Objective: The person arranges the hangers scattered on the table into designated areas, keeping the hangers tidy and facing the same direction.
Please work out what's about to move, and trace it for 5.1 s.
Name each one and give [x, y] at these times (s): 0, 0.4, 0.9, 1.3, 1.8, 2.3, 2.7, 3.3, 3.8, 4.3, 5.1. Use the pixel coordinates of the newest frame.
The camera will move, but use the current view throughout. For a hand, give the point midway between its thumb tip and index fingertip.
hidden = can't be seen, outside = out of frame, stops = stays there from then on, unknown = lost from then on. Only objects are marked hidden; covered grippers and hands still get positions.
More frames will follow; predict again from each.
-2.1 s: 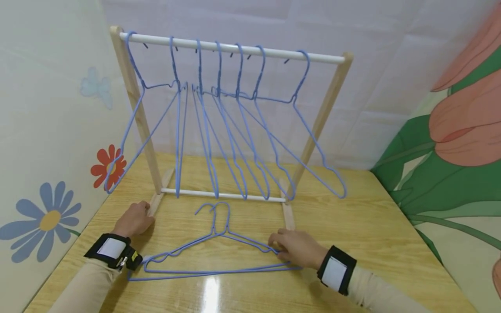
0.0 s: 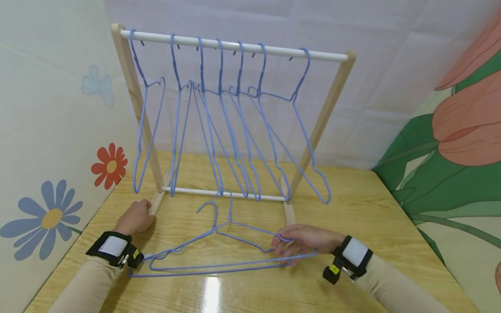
blue wire hanger: [233, 243] [234, 241] [235, 242] [243, 230] [266, 203] [287, 182] [301, 171] [308, 155] [307, 141] [304, 133] [300, 132]
right hand: [287, 241] [289, 241] [293, 242] [300, 233] [317, 213] [332, 199] [334, 199] [334, 197] [328, 185] [323, 178] [316, 169]

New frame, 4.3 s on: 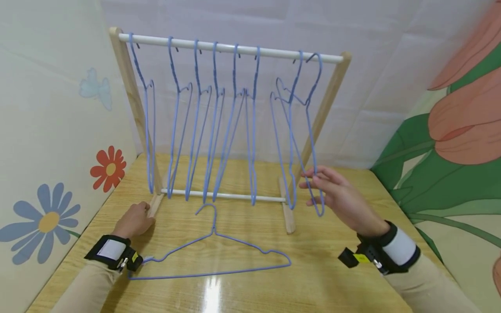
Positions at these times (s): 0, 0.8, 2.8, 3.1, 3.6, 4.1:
right hand: [321, 178] [315, 169] [293, 209] [279, 234] [269, 250] [270, 250]

